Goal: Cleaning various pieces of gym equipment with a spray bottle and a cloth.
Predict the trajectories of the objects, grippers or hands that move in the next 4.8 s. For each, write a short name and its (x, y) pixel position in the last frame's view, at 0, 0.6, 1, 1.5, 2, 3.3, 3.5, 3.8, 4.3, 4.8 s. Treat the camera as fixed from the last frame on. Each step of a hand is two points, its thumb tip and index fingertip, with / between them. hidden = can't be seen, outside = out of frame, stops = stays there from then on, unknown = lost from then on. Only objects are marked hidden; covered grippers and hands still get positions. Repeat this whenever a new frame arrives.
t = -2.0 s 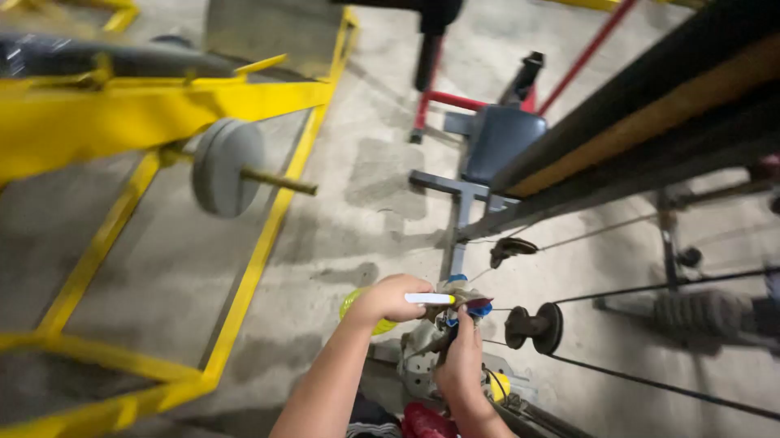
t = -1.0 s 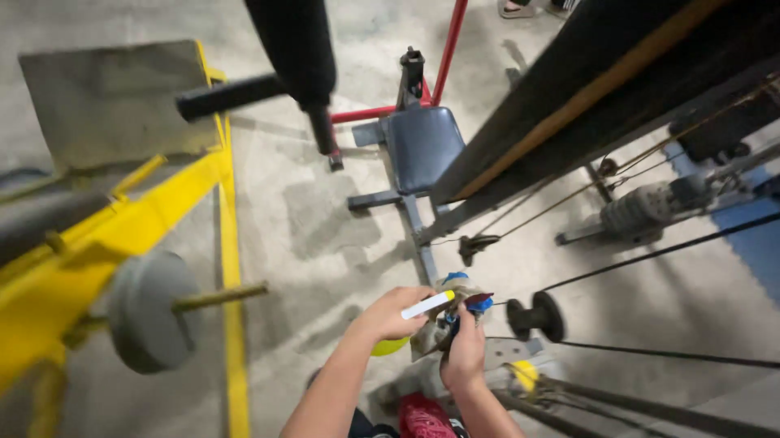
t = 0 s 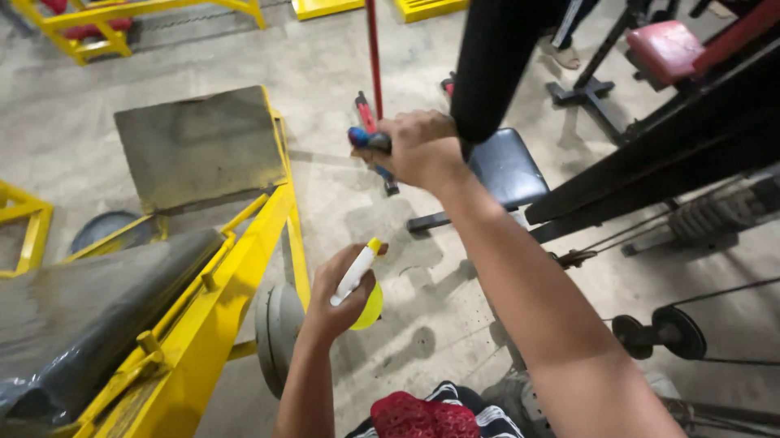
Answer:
yellow spray bottle with white trigger head: (361, 287) (362, 207) (375, 199) (383, 197) (421, 179) (429, 177) stops
grey and blue cleaning cloth: (375, 141) (400, 131) (409, 133) (449, 195) (485, 157) (473, 160) (478, 157) (481, 170) (483, 167) (488, 156)
left hand: (366, 274)/(378, 249) (365, 200)/(371, 174) (380, 193)/(375, 162) (396, 199)/(407, 167) (441, 173)/(446, 140) (435, 183)/(441, 151) (434, 175)/(438, 154) (431, 183)/(447, 148) stops
right hand: (355, 155)/(377, 132) (375, 153)/(387, 132) (406, 167)/(387, 141) (438, 201)/(458, 174) (445, 167)/(462, 149) (437, 163)/(442, 151) (449, 154)/(464, 134) (453, 169)/(453, 155) (446, 162)/(449, 151) (451, 152)/(462, 137)

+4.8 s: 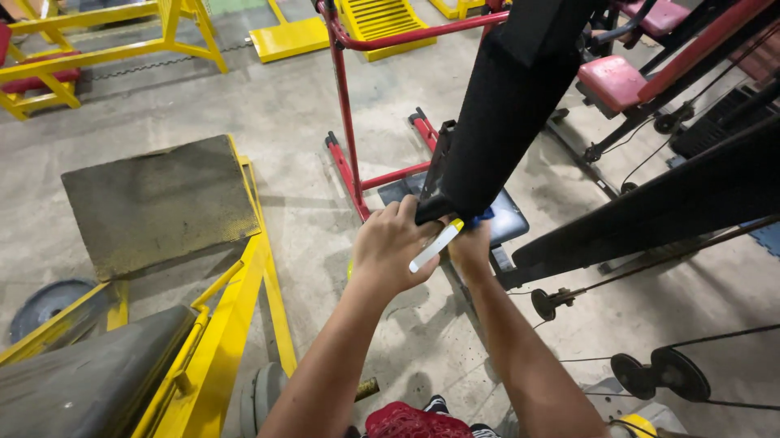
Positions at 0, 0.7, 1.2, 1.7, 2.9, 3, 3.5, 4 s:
yellow spray bottle with white trigger head: (424, 254) (424, 255) (424, 252) (423, 254) (418, 254) (415, 261) (401, 298) (398, 311)
grey and blue cleaning cloth: (479, 218) (467, 227) (465, 241) (653, 21) (568, 20) (531, 51) (418, 188) (427, 194)
left hand: (431, 260)/(439, 226) (430, 257)/(438, 232) (431, 258)/(427, 235) (429, 261)/(427, 232) (427, 264)/(425, 230) (426, 268)/(429, 228) (417, 294)/(419, 261) (406, 296)/(410, 272)
right hand: (440, 215)/(450, 199) (435, 221)/(436, 210) (448, 242)/(460, 233) (554, 35)/(599, 8) (470, 68)/(473, 1) (449, 109)/(445, 52) (397, 223)/(387, 190) (359, 211)/(398, 220)

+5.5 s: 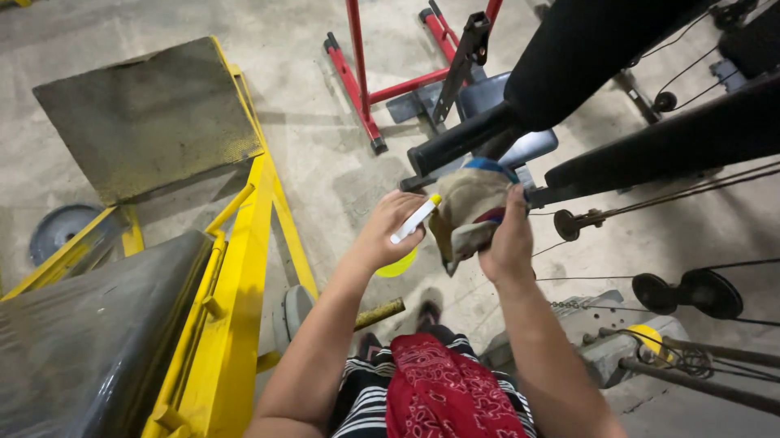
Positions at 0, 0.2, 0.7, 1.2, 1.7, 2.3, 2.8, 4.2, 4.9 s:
yellow spray bottle with white trigger head: (405, 237) (413, 214) (412, 212) (405, 214) (403, 204) (383, 152) (375, 130) (332, 96) (298, 5)
grey and blue cleaning cloth: (470, 207) (472, 206) (470, 196) (460, 186) (452, 186) (428, 135) (423, 112) (379, 89) outside
left hand: (421, 233)/(429, 203) (422, 215)/(422, 200) (435, 199)/(441, 172) (431, 193)/(433, 177) (434, 174)/(438, 166) (399, 150)/(404, 135) (389, 128)/(402, 116) (347, 96)/(350, 88) outside
right hand: (525, 187)/(491, 179) (508, 158)/(480, 156) (474, 159)/(466, 159) (463, 155)/(450, 164) (461, 151)/(451, 156) (438, 113)/(425, 123) (437, 88)/(423, 93) (398, 75)/(387, 76) outside

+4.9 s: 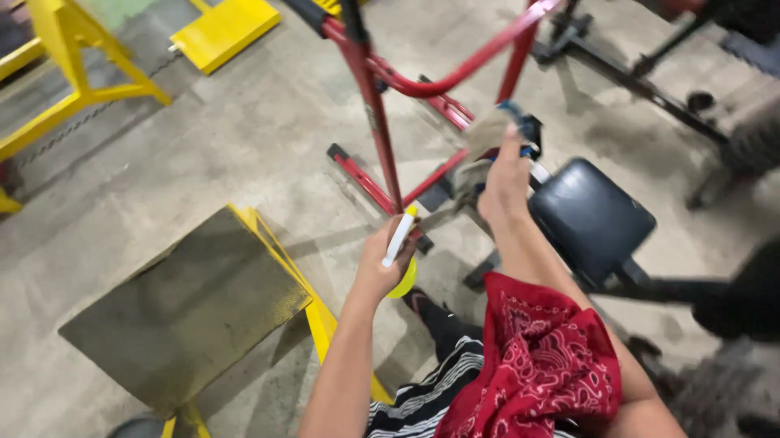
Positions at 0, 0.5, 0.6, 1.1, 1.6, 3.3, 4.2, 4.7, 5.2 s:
yellow spray bottle with white trigger head: (401, 255) (373, 148) (373, 141) (374, 143) (398, 133) (473, 105) (341, 166) (257, 150) (238, 81)
grey and blue cleaning cloth: (492, 148) (439, 90) (440, 95) (437, 88) (472, 48) hidden (379, 130) outside (327, 6)
left hand: (413, 242)/(413, 221) (382, 149)/(377, 124) (379, 145)/(376, 121) (381, 147)/(385, 123) (410, 132)/(415, 101) (475, 107)/(476, 79) (355, 164)/(359, 131) (261, 141)/(262, 119) (243, 83)/(242, 59)
right hand: (511, 133)/(490, 133) (391, 98)/(411, 78) (385, 107)/(412, 87) (388, 104)/(394, 67) (448, 70)/(442, 68) unknown

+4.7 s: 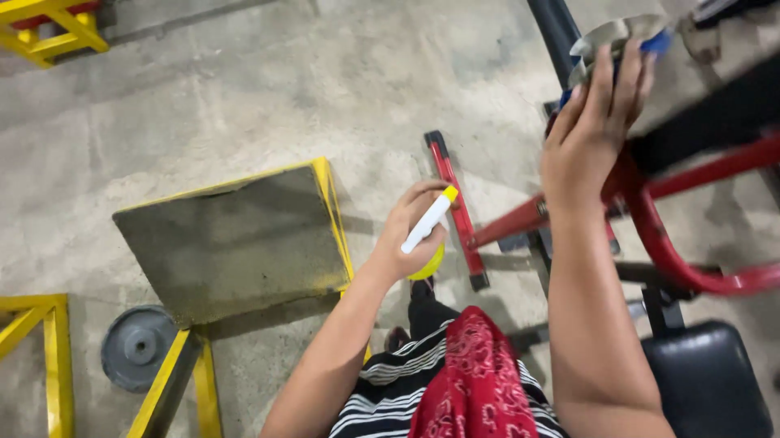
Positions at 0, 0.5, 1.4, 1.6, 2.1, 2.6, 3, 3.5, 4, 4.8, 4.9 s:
yellow spray bottle with white trigger head: (428, 237) (434, 120) outside outside outside outside outside outside outside outside outside
grey and blue cleaning cloth: (613, 51) (572, 37) outside outside outside outside outside outside outside outside outside
left hand: (437, 227)/(452, 203) (439, 124)/(453, 94) outside outside outside outside outside outside outside outside outside
right hand: (574, 95)/(596, 58) (519, 9)/outside outside outside outside outside outside outside outside outside outside

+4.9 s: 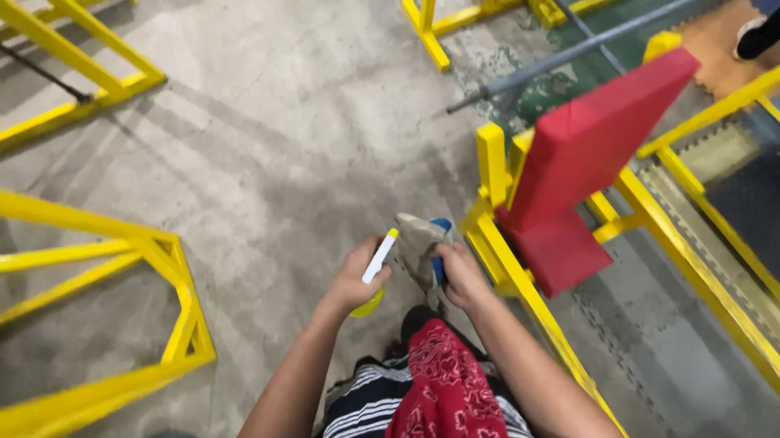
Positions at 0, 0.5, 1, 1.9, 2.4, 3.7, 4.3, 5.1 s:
yellow spray bottle with white trigger head: (374, 271) (330, 106) outside outside outside outside outside outside
grey and blue cleaning cloth: (424, 248) (373, 97) (317, 8) outside outside outside outside outside
left hand: (388, 267)/(385, 239) (340, 100)/(337, 78) outside outside outside outside outside outside
right hand: (437, 248)/(434, 244) (381, 89)/(382, 92) outside/(324, 1) outside outside outside outside outside

